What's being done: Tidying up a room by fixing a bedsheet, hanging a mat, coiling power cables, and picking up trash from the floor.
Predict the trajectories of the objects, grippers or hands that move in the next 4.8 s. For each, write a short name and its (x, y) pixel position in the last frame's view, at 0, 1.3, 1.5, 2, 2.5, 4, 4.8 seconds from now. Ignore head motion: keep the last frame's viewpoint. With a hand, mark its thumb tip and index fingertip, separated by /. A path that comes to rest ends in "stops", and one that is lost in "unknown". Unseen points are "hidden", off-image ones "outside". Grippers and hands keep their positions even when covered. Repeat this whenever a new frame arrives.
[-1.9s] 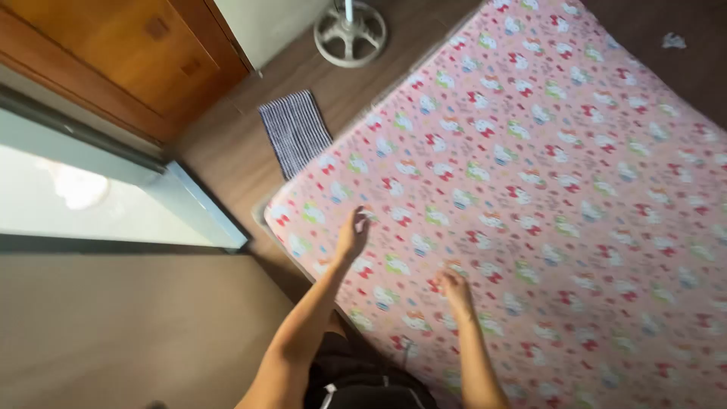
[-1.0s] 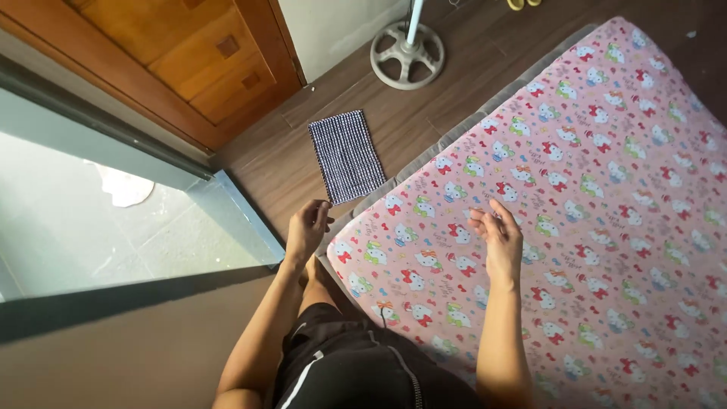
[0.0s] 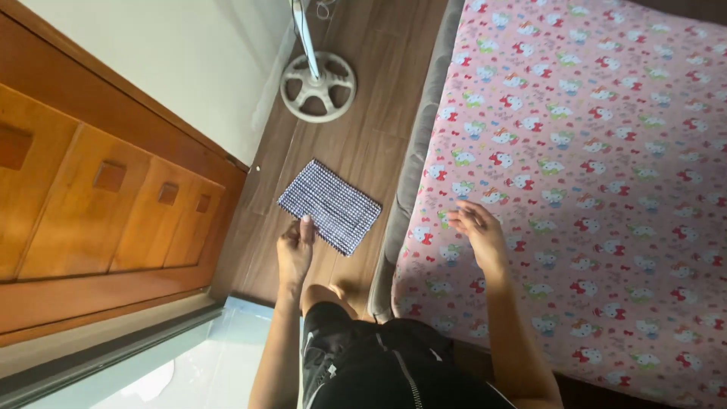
navy and white woven mat: (329, 207) (329, 207) (329, 207) (312, 195) (279, 170) (202, 149) outside
left hand: (309, 222)/(316, 234) (298, 167)/(301, 168) (305, 178)/(308, 178) (307, 189)/(308, 187) (234, 153)/(238, 153) (174, 140)/(135, 134) outside
right hand: (465, 214)/(460, 206) (353, 203)/(351, 204) (355, 217)/(355, 217) (323, 206)/(328, 203) (267, 163)/(271, 161) (163, 124)/(168, 116) outside

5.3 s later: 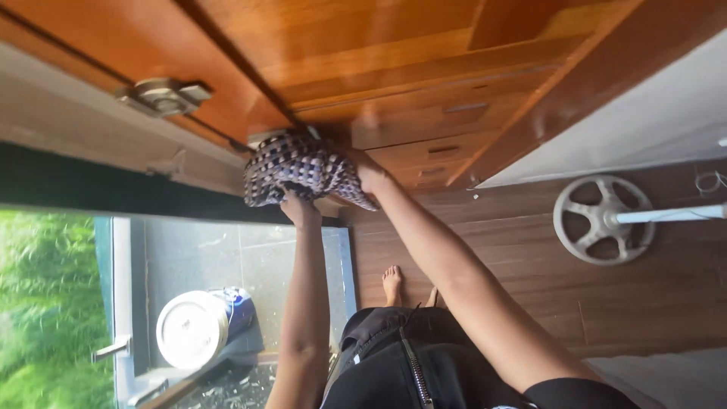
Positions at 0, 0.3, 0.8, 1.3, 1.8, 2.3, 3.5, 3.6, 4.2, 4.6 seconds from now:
left hand: (284, 181)/(285, 173) (347, 205)/(359, 210) (557, 228)/(557, 223) outside/(722, 326) outside outside outside outside outside outside
right hand: (326, 141)/(315, 153) (405, 159)/(394, 165) (642, 303)/(633, 296) outside outside outside outside outside outside outside

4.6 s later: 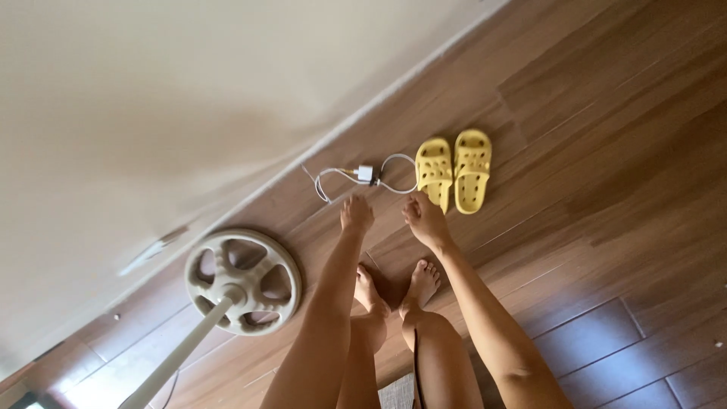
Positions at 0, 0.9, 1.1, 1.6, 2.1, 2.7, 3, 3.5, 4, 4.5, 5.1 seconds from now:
white charger with cable: (365, 175) (382, 226) (408, 247) outside hidden outside outside outside outside outside outside
left hand: (372, 207)/(360, 198) (380, 240)/(369, 230) (407, 261)/(393, 245) outside unknown
right hand: (405, 209)/(405, 209) (421, 248)/(417, 244) (434, 278)/(431, 272) outside outside outside outside outside outside outside outside

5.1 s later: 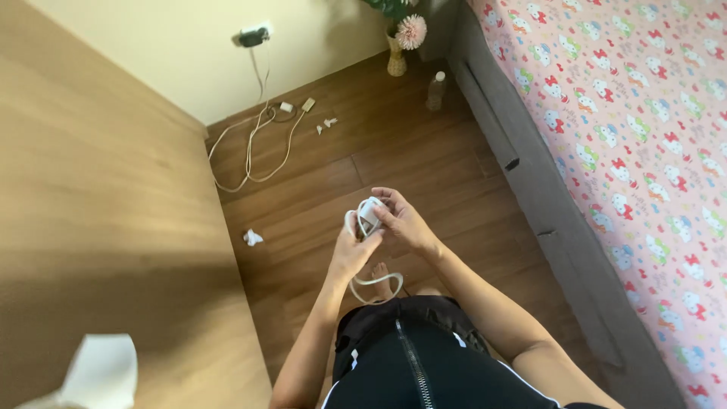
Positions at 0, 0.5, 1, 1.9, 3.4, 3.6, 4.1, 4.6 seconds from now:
white charger with cable: (369, 215) (375, 130) (376, 50) (415, 44) (436, 49) (449, 49) (454, 118) (455, 120)
grey bed drawer: (486, 111) (486, 111) (486, 111) (486, 111) (470, 117) (472, 118) (468, 130) (464, 130)
left hand: (381, 232)/(370, 219) (383, 145)/(378, 134) (386, 64)/(377, 59) (418, 51)/(416, 50) (438, 56)/(436, 57) (450, 55)/(446, 58) (464, 124)/(469, 128) (457, 115)/(458, 119)
right hand: (377, 206)/(372, 193) (375, 126)/(380, 117) (374, 43)/(379, 40) (430, 78)/(436, 79) (436, 103)/(444, 102) (437, 104)/(448, 104) (458, 138)/(460, 137) (454, 140)/(458, 137)

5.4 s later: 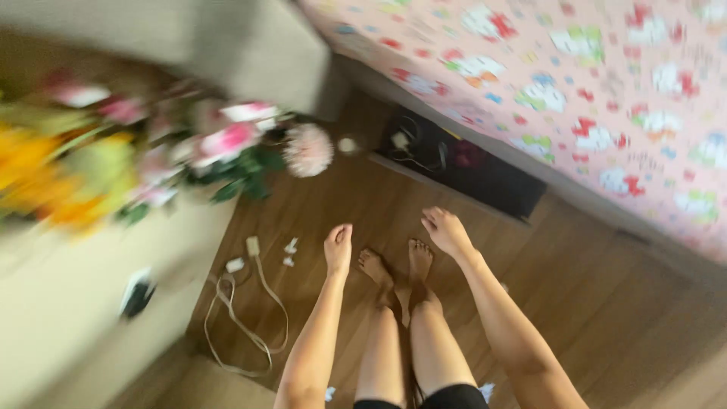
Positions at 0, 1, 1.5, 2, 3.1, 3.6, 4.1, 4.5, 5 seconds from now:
white extension cord with black plug: (244, 318) (244, 318) (244, 318) (250, 314) (271, 299) (249, 327) (197, 354) (184, 389) outside
left hand: (349, 225)/(350, 226) outside outside outside/(186, 395) outside/(199, 395) (188, 402)/(198, 381) outside outside outside
right hand: (424, 219)/(425, 210) outside/(128, 399) (131, 333)/(141, 323) (141, 288)/(158, 285) (249, 286)/(266, 274) outside outside outside outside

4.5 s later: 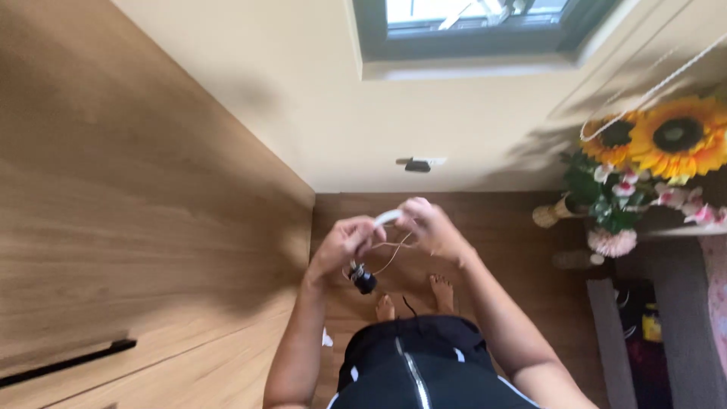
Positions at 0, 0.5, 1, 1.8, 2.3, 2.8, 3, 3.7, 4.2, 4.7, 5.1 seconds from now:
white extension cord with black plug: (383, 225) (393, 222) (409, 219) (373, 188) (425, 204) (420, 198) (401, 191) (433, 207) (427, 184) (373, 160) (364, 178)
left hand: (372, 225)/(382, 241) (365, 186)/(379, 201) (406, 190)/(420, 205) (335, 150)/(355, 144) (422, 187)/(415, 183) (415, 210)/(422, 217) (401, 197)/(405, 209) (454, 234)/(455, 236) (449, 222)/(450, 218) (366, 135)/(383, 161) (369, 145)/(377, 167)
right hand: (399, 217)/(397, 203) (439, 171)/(428, 188) (492, 158)/(505, 189) (419, 236)/(408, 248) (446, 196)/(461, 190) (453, 209)/(454, 202) (445, 218)/(437, 226) (475, 166)/(467, 177) (421, 177)/(424, 174) (429, 225)/(409, 235) (462, 221)/(456, 227)

